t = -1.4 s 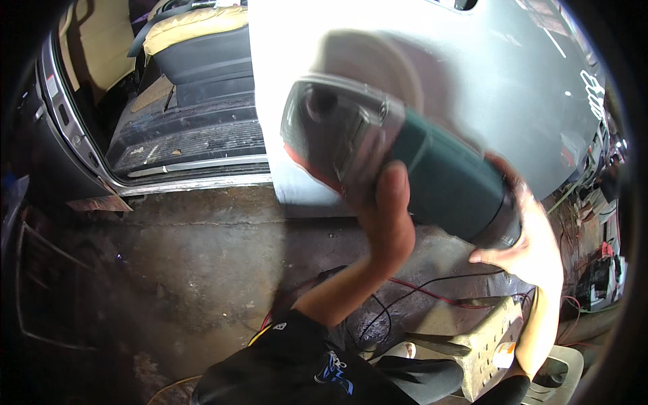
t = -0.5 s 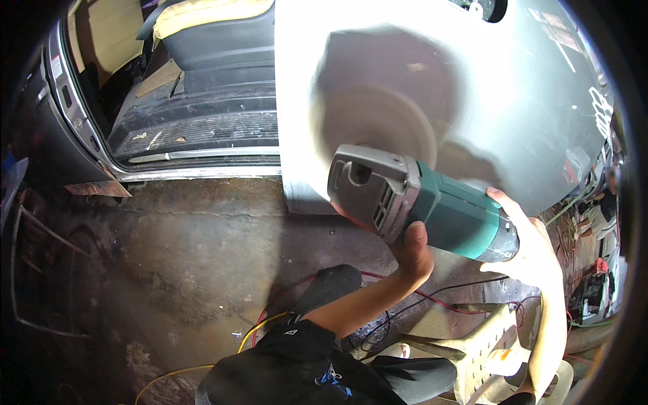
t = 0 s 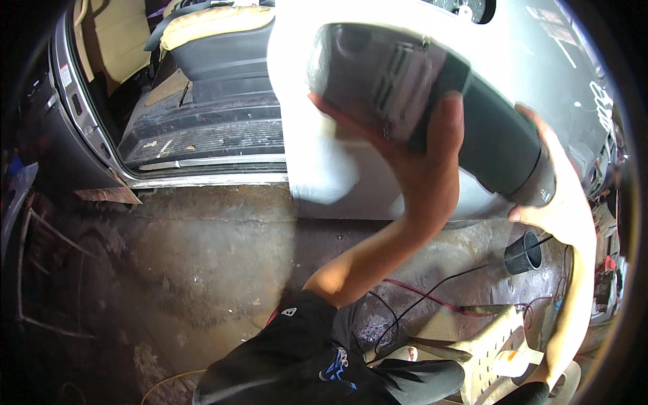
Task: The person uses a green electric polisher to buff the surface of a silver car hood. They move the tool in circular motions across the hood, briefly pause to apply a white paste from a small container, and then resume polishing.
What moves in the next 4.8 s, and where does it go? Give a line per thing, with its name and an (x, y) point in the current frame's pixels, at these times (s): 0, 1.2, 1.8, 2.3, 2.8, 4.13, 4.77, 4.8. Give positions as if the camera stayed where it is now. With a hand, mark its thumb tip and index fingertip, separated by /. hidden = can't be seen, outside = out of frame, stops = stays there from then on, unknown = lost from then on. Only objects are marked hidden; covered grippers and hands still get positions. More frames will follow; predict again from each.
green electric polisher: (430, 106) (460, 95) (426, 96) (428, 116) (422, 123) (481, 168) (359, 161) (357, 170)
left hand: (439, 101)/(316, 98) (467, 65)/(337, 77) (433, 75)/(353, 60) (455, 109)/(418, 77) (441, 125)/(421, 97) (490, 163)/(483, 131) (337, 172)/(328, 150) (328, 183)/(319, 160)
right hand: (508, 226)/(522, 111) (543, 225)/(551, 109) (496, 223)/(506, 111) (456, 230)/(488, 143) (447, 239)/(479, 152) (427, 248)/(476, 205) (396, 254)/(430, 188) (398, 257)/(429, 192)

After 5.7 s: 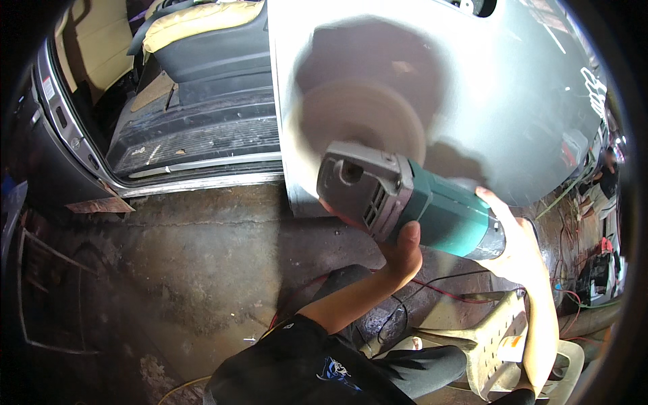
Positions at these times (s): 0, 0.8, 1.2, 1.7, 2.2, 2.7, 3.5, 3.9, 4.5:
green electric polisher: (400, 192) (419, 166) (414, 166) (439, 111) (428, 126) (456, 138) (482, 147) (412, 127) (403, 193)
left hand: (410, 224)/(402, 193) (439, 185)/(343, 144) (433, 190)/(341, 149) (454, 113)/(306, 80) (452, 127)/(325, 83) (492, 168)/(420, 70) (508, 175)/(487, 81) (424, 133)/(401, 100) (416, 206)/(404, 177)
right hand: (480, 258)/(479, 192) (460, 246)/(477, 176) (458, 260)/(479, 187) (503, 227)/(530, 146) (469, 239)/(499, 156) (410, 240)/(459, 189) (406, 227)/(447, 198) (364, 226)/(430, 177) (381, 255)/(420, 215)

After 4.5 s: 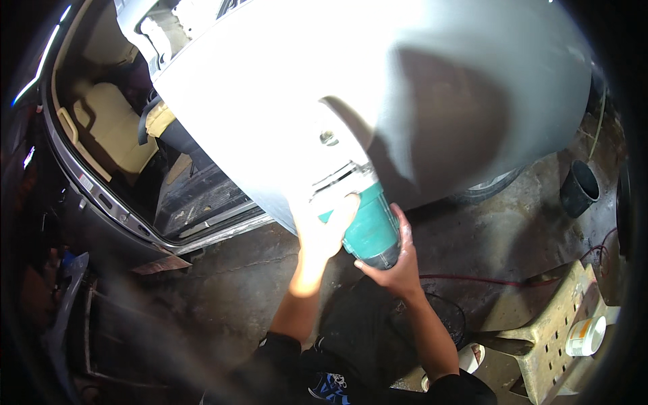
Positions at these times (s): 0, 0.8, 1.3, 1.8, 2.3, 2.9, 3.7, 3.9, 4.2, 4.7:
green electric polisher: (349, 187) (259, 177) (302, 139) (438, 112) (232, 193) (392, 107) (260, 201) (255, 224) (309, 164) (459, 117)
left hand: (354, 197)/(334, 171) (228, 177)/(205, 152) (283, 134)/(257, 108) (464, 103)/(402, 10) (192, 199)/(187, 176) (363, 93)/(351, 62) (220, 209)/(216, 187) (221, 240)/(224, 216) (280, 162)/(258, 131) (486, 108)/(448, 43)
right hand: (360, 260)/(395, 203) (297, 261)/(332, 191) (321, 239)/(377, 167) (381, 204)/(434, 160) (280, 272)/(303, 202) (372, 216)/(433, 153) (301, 276)/(327, 216) (303, 295)/(317, 234) (327, 261)/(372, 196) (393, 198)/(435, 165)

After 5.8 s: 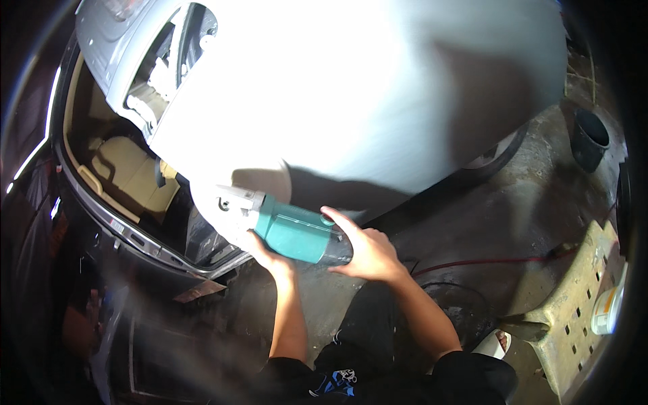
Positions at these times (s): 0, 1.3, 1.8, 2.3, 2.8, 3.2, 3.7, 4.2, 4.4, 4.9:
green electric polisher: (268, 218) (250, 221) (327, 91) (264, 183) (253, 154) (278, 178) (467, 69) (296, 178) (290, 220) (383, 299)
left hand: (245, 235)/(243, 219) (224, 234)/(224, 219) (297, 79)/(302, 52) (237, 185)/(224, 165) (238, 160)/(229, 137) (258, 187)/(237, 169) (500, 68)/(432, 7) (319, 208)/(274, 179) (308, 259)/(265, 218) (377, 331)/(378, 293)
right hand: (333, 268)/(328, 206) (301, 276)/(305, 216) (317, 204)/(375, 130) (302, 270)/(324, 190) (298, 257)/(310, 160) (330, 260)/(341, 175) (438, 158)/(462, 129) (331, 267)/(355, 202) (324, 298)/(332, 240) unknown

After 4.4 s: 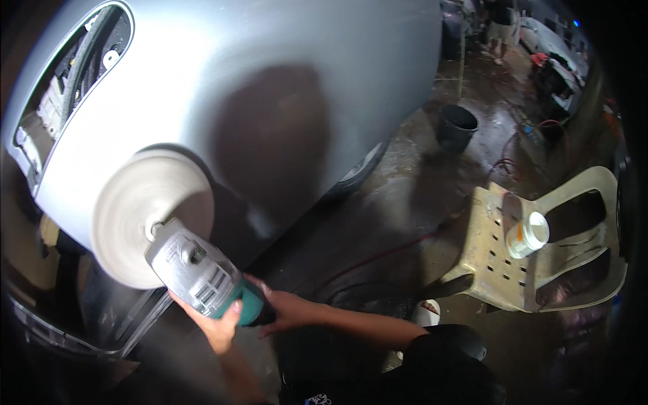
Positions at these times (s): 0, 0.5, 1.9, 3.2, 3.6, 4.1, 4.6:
green electric polisher: (197, 268) (312, 318) (321, 327) (321, 329) (325, 332) (308, 329) (320, 332)
left hand: (235, 304)/(172, 273) (321, 348)/(306, 315) (321, 357)/(326, 325) (326, 356)/(327, 323) (331, 355)/(332, 323) (327, 351)/(322, 318) (330, 351)/(329, 317)
right hand: (261, 338)/(243, 279) (512, 223)/(518, 206) (522, 244)/(527, 233) (460, 172)/(455, 157) (270, 106)/(298, 76) (152, 236)/(154, 173) (173, 188)/(179, 132)

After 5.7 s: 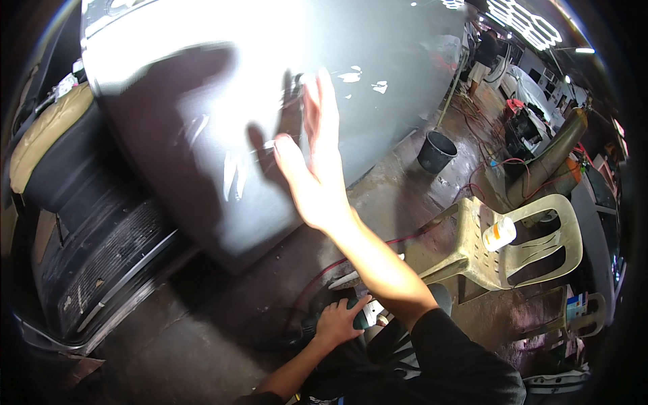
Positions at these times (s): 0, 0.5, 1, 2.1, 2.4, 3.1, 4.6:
green electric polisher: (359, 312) (357, 301) (359, 301) (328, 313) (298, 333) (293, 343) (301, 321)
left hand: (360, 332)/(362, 301) (356, 330)/(361, 295) (355, 331)/(359, 297) (341, 333)/(328, 302) (321, 347)/(291, 325) (316, 353)/(282, 333) (317, 344)/(289, 317)
right hand: (255, 172)/(296, 93) (448, 71)/(435, 65) (342, 82)/(357, 39) (327, 163)/(333, 105) (285, 167)/(298, 100) (244, 263)/(214, 227) (392, 82)/(406, 58)

